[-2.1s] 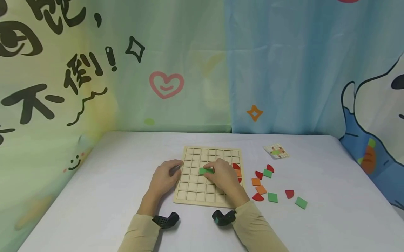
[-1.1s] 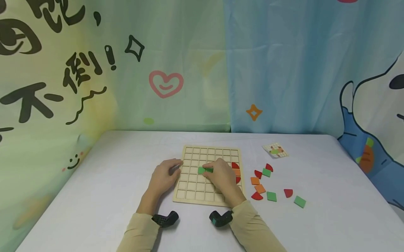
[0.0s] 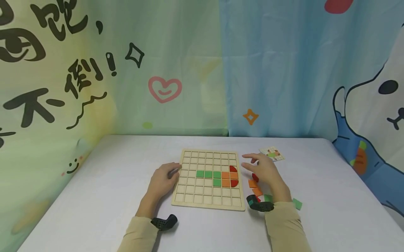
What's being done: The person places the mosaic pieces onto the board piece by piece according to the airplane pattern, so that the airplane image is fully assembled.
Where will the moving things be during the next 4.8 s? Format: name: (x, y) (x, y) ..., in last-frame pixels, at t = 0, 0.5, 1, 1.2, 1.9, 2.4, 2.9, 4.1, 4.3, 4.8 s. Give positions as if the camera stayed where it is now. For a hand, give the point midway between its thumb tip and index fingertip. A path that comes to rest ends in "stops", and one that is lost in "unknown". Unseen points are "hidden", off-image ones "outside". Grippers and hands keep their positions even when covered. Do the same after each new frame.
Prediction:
green square tile: (264, 176) (264, 176) (264, 176) (264, 176) (264, 176) (264, 176) (264, 176) (263, 174) (258, 171) (239, 171)
right hand: (245, 159) (265, 169) (268, 176) (268, 176) (270, 175) (270, 176) (269, 177) (268, 175) (262, 172) (245, 171)

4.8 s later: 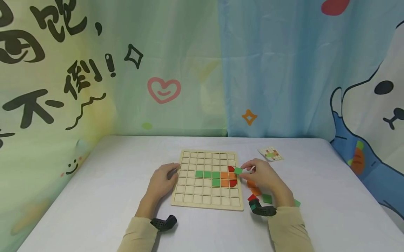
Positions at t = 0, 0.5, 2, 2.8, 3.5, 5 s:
green square tile: (238, 171) (223, 175) (208, 182) stops
right hand: (244, 171) (230, 174) (215, 181) (214, 181) (215, 182) (291, 178)

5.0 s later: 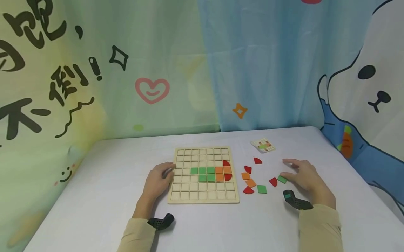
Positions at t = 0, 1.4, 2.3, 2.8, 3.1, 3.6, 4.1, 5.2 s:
green square tile: (282, 179) (270, 167) (234, 159) (217, 163) (207, 165) (197, 170) (194, 175) (194, 177)
right hand: (283, 168) (276, 166) (242, 158) (223, 162) (214, 164) (204, 168) (200, 173) (200, 175)

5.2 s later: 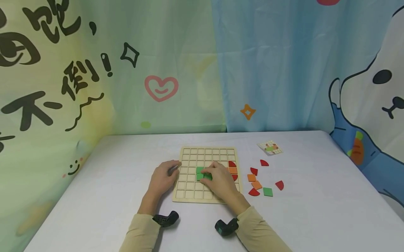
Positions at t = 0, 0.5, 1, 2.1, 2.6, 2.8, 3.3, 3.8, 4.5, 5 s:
green square tile: (268, 192) (268, 192) (268, 192) (268, 192) (268, 192) (268, 192) (268, 192) (268, 192) (266, 185) (265, 178)
right hand: (205, 175) (205, 175) (205, 175) (205, 176) (205, 176) (205, 176) (212, 169) (248, 166) (267, 174) (267, 177)

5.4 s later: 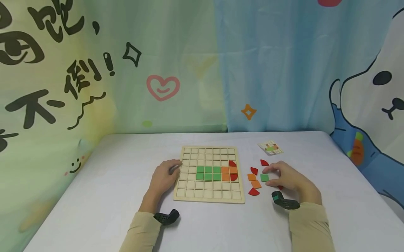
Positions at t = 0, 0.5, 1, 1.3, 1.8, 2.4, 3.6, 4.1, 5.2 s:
green square tile: (264, 178) (264, 176) (261, 170) (252, 162) (234, 160) (213, 167) (193, 174) stops
right hand: (266, 177) (267, 176) (264, 170) (256, 162) (239, 160) (218, 166) (199, 173) stops

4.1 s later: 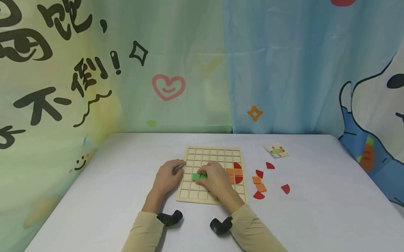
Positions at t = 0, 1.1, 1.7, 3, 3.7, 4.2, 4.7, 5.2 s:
red quarter-circle tile: (270, 166) (270, 166) (270, 166) (269, 166) (268, 165) (266, 165) (265, 164) (254, 157)
right hand: (202, 177) (201, 176) (202, 176) (273, 159) (270, 166) (270, 166) (269, 164) (258, 156)

